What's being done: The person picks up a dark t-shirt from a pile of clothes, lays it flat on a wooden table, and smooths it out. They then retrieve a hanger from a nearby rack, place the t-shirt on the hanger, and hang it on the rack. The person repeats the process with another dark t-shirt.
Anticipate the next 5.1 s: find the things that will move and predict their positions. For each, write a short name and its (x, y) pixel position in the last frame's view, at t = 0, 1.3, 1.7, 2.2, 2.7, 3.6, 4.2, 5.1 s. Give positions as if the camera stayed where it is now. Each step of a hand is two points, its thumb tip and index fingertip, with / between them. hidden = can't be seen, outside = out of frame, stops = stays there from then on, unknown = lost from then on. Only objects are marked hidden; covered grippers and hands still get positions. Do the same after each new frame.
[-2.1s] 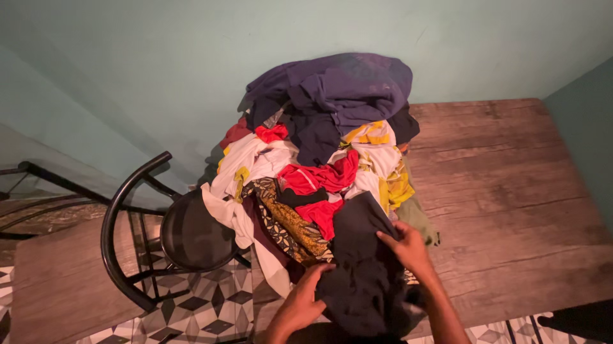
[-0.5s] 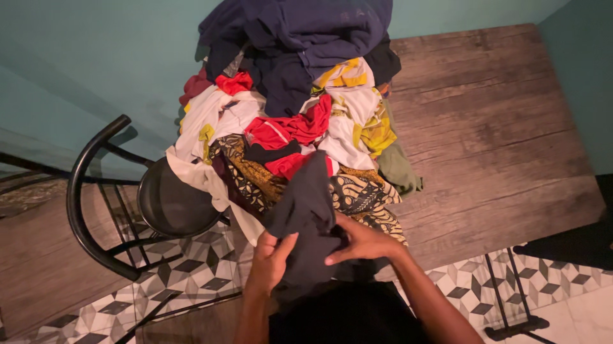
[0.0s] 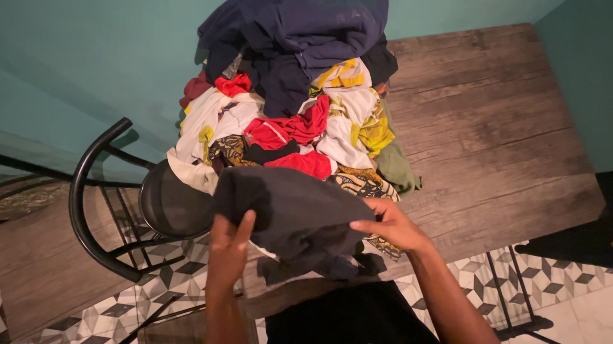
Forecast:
dark t-shirt with lion print: (292, 218) (376, 219) (473, 249) (570, 325) (605, 334) outside outside outside
left hand: (249, 215)/(240, 192) (338, 264)/(341, 242) (363, 256)/(362, 241) (499, 279)/(508, 268) (547, 282)/(535, 265) (560, 185)/(544, 176) (552, 203)/(525, 207) (554, 198)/(532, 216)
right hand: (354, 227)/(345, 216) (460, 212)/(453, 183) outside/(606, 240) outside outside outside outside outside

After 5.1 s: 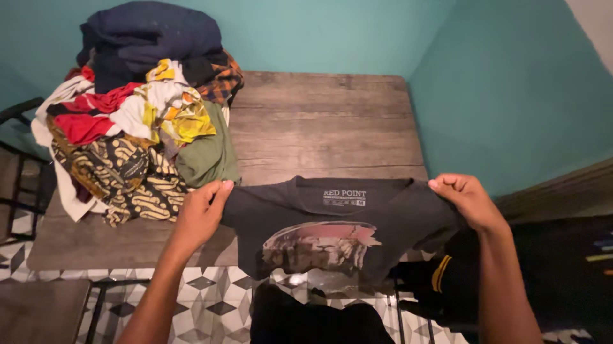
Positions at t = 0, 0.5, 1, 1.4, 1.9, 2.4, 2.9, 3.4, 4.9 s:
dark t-shirt with lion print: (328, 234) (321, 229) (330, 232) (335, 241) (337, 244) (341, 238) (349, 239) (384, 240) (327, 138)
left hand: (230, 183)/(221, 199) (231, 178)/(216, 185) (240, 197)/(239, 191) (257, 215)/(234, 215) (237, 210)/(237, 201) (244, 188)/(241, 187) (248, 204)/(240, 216) (258, 215)/(256, 220) (259, 222)/(258, 227)
right hand: (433, 183)/(432, 196) (431, 207)/(429, 208) (438, 190)/(436, 192) (433, 204)/(428, 208) (448, 216)/(451, 208) (451, 220)/(453, 213) (466, 210)/(463, 211) (536, 197)/(528, 194) (328, 146)/(331, 124)

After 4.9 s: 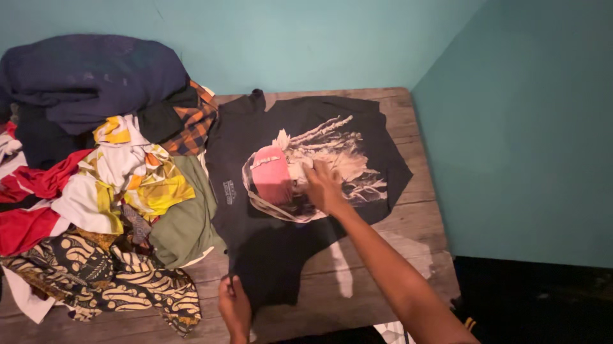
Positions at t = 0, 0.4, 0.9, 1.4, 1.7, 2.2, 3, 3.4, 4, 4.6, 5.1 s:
dark t-shirt with lion print: (302, 177) (299, 175) (298, 176) (324, 190) (326, 194) (317, 194) (320, 191) (318, 194) (317, 192) (323, 192) (316, 189)
left hand: (235, 276)/(236, 280) (269, 259)/(256, 244) (279, 250)/(254, 234) (292, 264)/(270, 239) (293, 265)/(271, 239) (272, 262)/(252, 247) (203, 242)/(195, 225) (236, 268)/(218, 257) (248, 284)/(244, 278) (252, 315)/(241, 307) (268, 245)/(250, 227)
right hand: (303, 186)/(305, 163) (371, 202)/(379, 185) (375, 208)/(386, 187) (392, 244)/(412, 227) (386, 231)/(398, 210) (386, 234)/(399, 214) (385, 233)/(399, 214) (337, 262)/(342, 247) (289, 281)/(297, 280) (296, 311)/(303, 310) (369, 225)/(384, 205)

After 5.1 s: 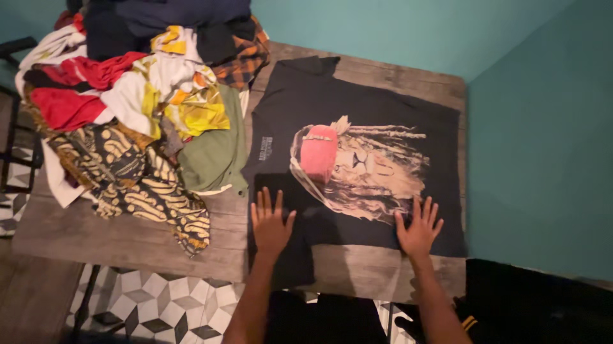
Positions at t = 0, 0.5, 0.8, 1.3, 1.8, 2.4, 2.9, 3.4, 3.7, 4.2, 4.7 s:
dark t-shirt with lion print: (352, 166) (362, 165) (367, 157) (363, 145) (366, 140) (368, 141) (366, 142) (366, 139) (367, 135) (375, 136) (371, 142)
left hand: (293, 212)/(279, 191) (304, 209)/(286, 191) (355, 186)/(345, 164) (362, 169)/(348, 146) (364, 165)/(351, 141) (365, 166)/(354, 143) (365, 167)/(354, 145) (366, 163)/(356, 139) (365, 160)/(355, 138) (381, 119)/(372, 97) (379, 116)/(372, 93)
right hand: (398, 213)/(417, 197) (419, 225)/(438, 210) (419, 190)/(434, 172) (425, 167)/(447, 157) (411, 162)/(417, 140) (416, 147)/(430, 136) (406, 135)/(412, 114) (409, 142)/(419, 121) (434, 140)/(450, 125) (421, 127)/(427, 109) (470, 96)/(477, 87)

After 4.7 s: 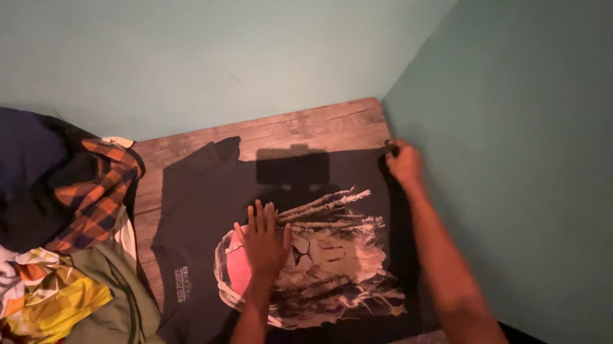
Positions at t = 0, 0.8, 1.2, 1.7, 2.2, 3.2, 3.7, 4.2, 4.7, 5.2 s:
dark t-shirt with lion print: (292, 250) (286, 246) (287, 243) (289, 241) (290, 234) (292, 234) stops
left hand: (287, 226)/(269, 203) (292, 171)/(288, 161) (292, 156)/(290, 152) (293, 156)/(283, 144) (249, 159)/(237, 136) (232, 172)/(207, 156) (219, 158)/(188, 148) (230, 150)/(219, 132) (226, 175)/(205, 154) (281, 256)/(260, 234)
right hand: (388, 153)/(392, 141) (379, 149)/(390, 139) (392, 144)/(394, 142) (361, 155)/(366, 140) (344, 170)/(354, 143) (346, 169)/(355, 142) (345, 168)/(354, 142) (346, 169)/(356, 142) (345, 170)/(355, 142) (348, 163)/(360, 139)

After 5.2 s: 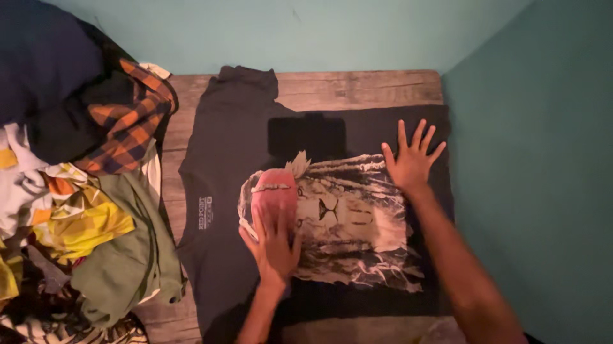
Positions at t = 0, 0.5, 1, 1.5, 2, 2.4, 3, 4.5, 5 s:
dark t-shirt with lion print: (318, 210) (316, 215) (314, 218) (311, 232) (319, 253) (321, 274) stops
left hand: (298, 231)/(280, 206) (298, 259)/(281, 233) (295, 262)/(277, 237) (271, 293)/(251, 273) outside/(229, 339) outside/(217, 337) outside outside outside
right hand: (383, 146)/(402, 122) (406, 137)/(431, 115) (397, 156)/(418, 133) (387, 244)/(407, 220) (406, 307)/(429, 285) outside/(376, 314) outside/(414, 331) outside outside

